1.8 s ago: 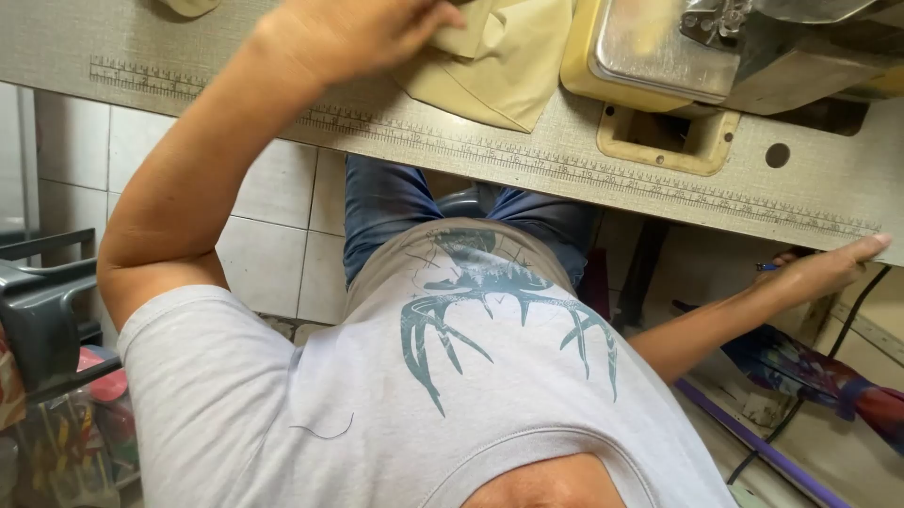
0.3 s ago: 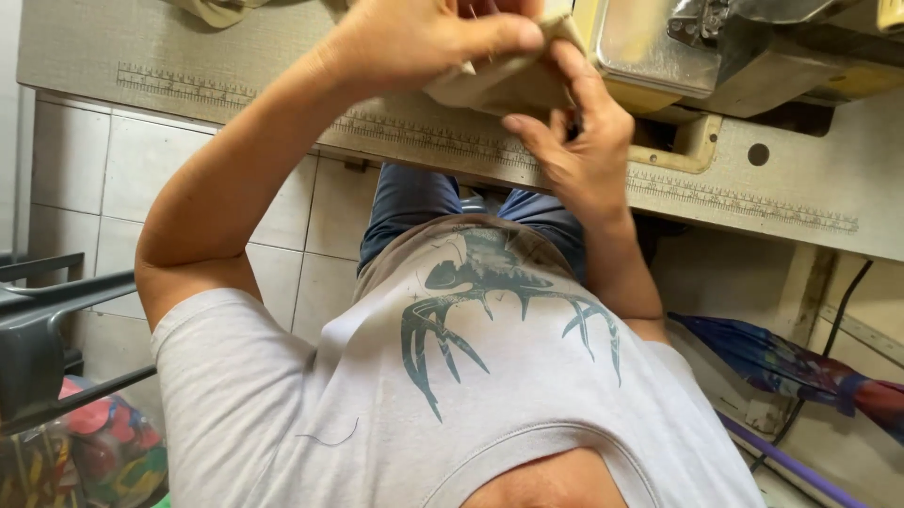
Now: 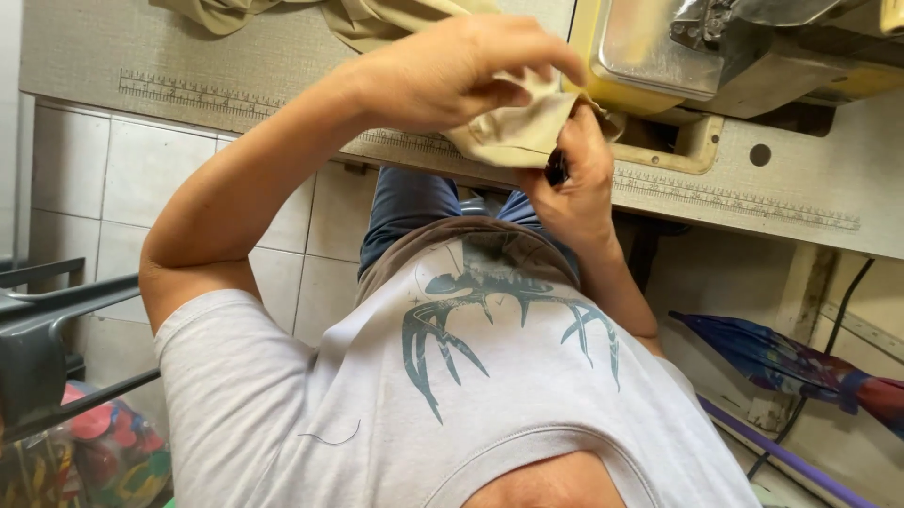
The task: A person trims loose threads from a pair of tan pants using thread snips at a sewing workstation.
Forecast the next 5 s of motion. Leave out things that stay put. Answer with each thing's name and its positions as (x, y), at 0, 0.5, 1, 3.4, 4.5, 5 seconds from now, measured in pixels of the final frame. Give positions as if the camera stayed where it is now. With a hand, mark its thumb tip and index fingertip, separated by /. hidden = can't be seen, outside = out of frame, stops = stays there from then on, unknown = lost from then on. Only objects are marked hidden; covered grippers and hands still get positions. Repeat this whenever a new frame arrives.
tan pants: (508, 127) (539, 116) (533, 141) (467, 19) (457, 17) (457, 12)
blue-handled thread snips: (557, 167) (613, 202) (630, 149) (649, 180) (668, 187) (678, 170)
left hand: (507, 94)/(580, 84) (527, 87)/(550, 76) (600, 122)/(591, 89) (656, 33)/(670, 29) unknown
right hand: (518, 150)/(523, 114) (571, 194)/(589, 194) (564, 136)/(583, 129) (604, 160)/(611, 171) (645, 150)/(645, 153) (657, 137)/(653, 144)

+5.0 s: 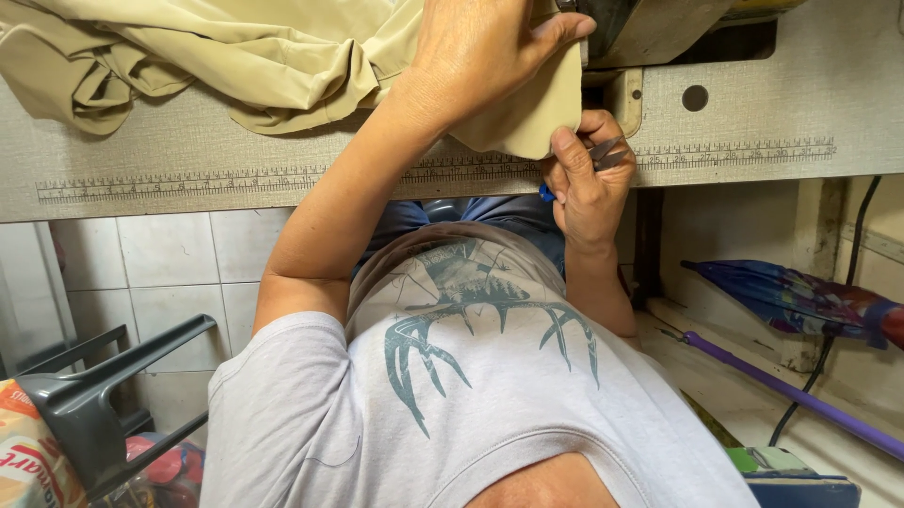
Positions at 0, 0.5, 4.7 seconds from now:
tan pants: (311, 63) (331, 65) (353, 87)
blue-handled thread snips: (593, 159) (606, 161) (570, 153)
right hand: (561, 131)/(562, 137) (570, 136)/(572, 134) (523, 133)/(528, 106)

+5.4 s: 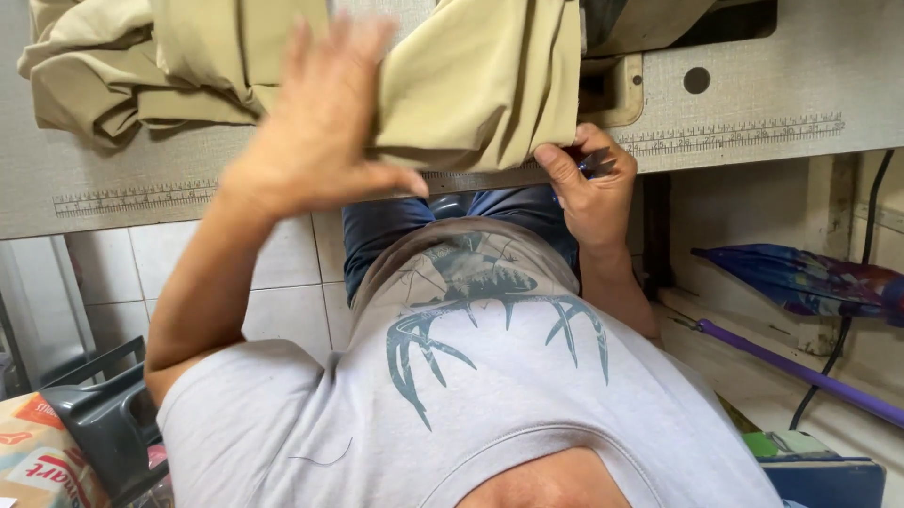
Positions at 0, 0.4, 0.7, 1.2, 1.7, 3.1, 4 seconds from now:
tan pants: (395, 78) (361, 65) (334, 74) (290, 71) (303, 74) (346, 71) (332, 72)
blue-handled thread snips: (593, 165) (573, 177) (574, 182) (633, 142) (568, 112) (592, 135) (582, 172)
right hand: (540, 146)/(553, 160) (523, 166)/(529, 168) (523, 166)/(536, 175) (585, 100)/(590, 75) (521, 70)/(539, 54) (553, 121)/(550, 114) (528, 162)/(538, 166)

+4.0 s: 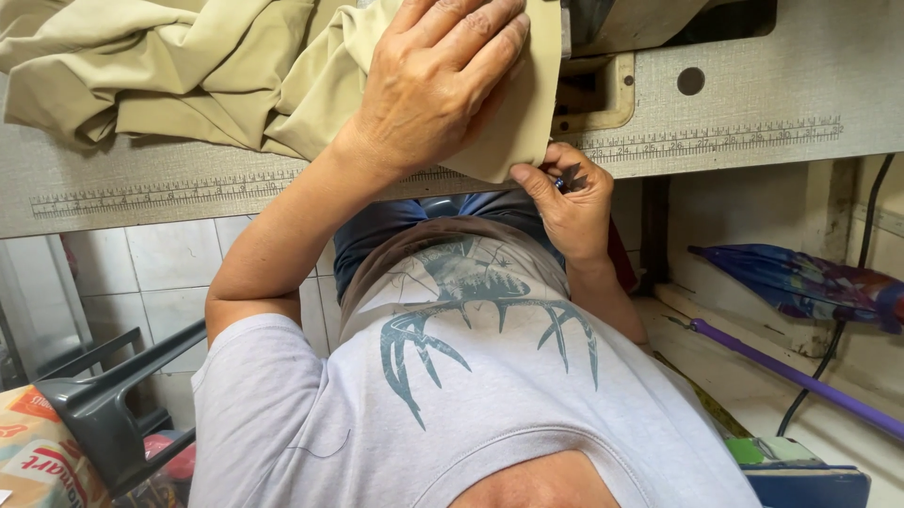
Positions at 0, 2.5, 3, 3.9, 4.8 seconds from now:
tan pants: (304, 78) (318, 61) (295, 81) (283, 83) (346, 76)
blue-handled thread snips: (568, 179) (543, 158) (557, 170) (573, 147) (561, 121)
right hand: (513, 168)/(524, 171) (491, 147)/(501, 128) (505, 163)/(517, 167) (518, 130)/(524, 119) (503, 105)/(529, 95)

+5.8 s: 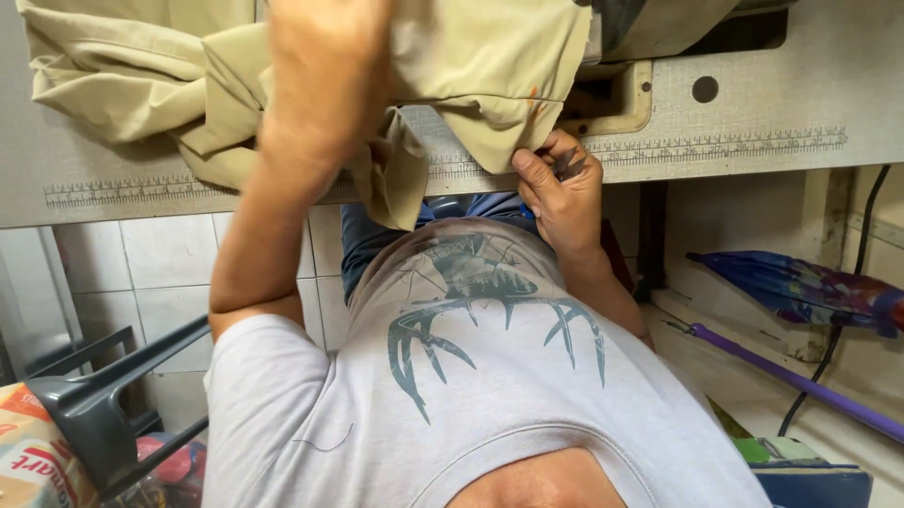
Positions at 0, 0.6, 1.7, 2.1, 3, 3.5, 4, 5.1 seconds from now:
tan pants: (395, 78) (339, 92) (324, 97) (294, 97) (339, 79) (308, 79) (311, 73) (338, 67)
blue-handled thread snips: (565, 168) (583, 182) (604, 129) (602, 127) (561, 163) (568, 153) (559, 145) (605, 148)
left hand: (373, 12)/outside (561, 95)/(577, 55) (566, 43)/(568, 18) (495, 153)/outside unknown
right hand: (519, 152)/(521, 149) (537, 164)/(540, 167) (558, 102)/(564, 99) (555, 100)/(562, 86) (507, 151)/(516, 145) (517, 125)/(525, 118) (514, 107)/(523, 88) (548, 137)/(557, 125)

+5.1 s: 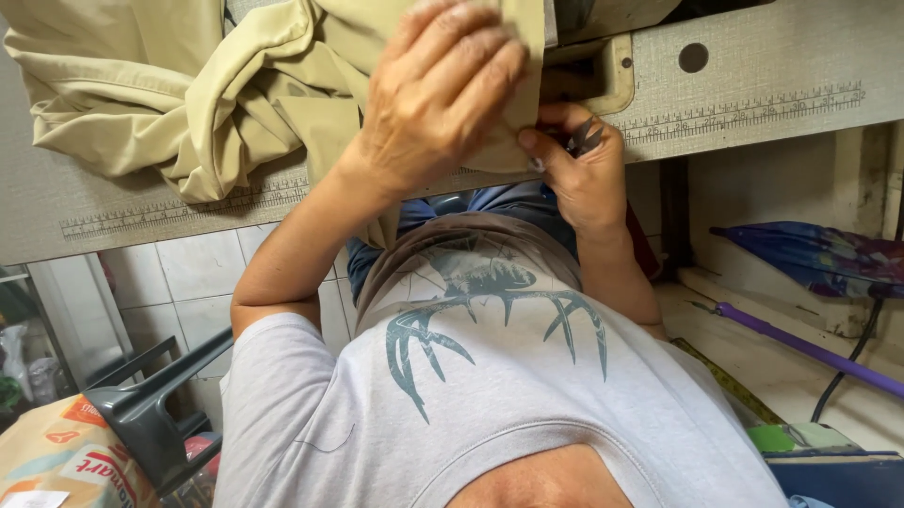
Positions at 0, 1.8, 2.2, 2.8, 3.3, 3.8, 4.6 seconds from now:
tan pants: (290, 92) (269, 98) (266, 102) (328, 99) (280, 119) (297, 116) (280, 117)
blue-handled thread snips: (582, 141) (582, 118) (577, 124) (552, 144) (568, 166) (574, 171) (574, 127)
right hand: (522, 135)/(530, 121) (528, 92)/(540, 82) (534, 104)/(539, 60) (499, 138)/(537, 146) (514, 147)/(524, 154) (524, 151)/(535, 155) (517, 107)/(513, 96)

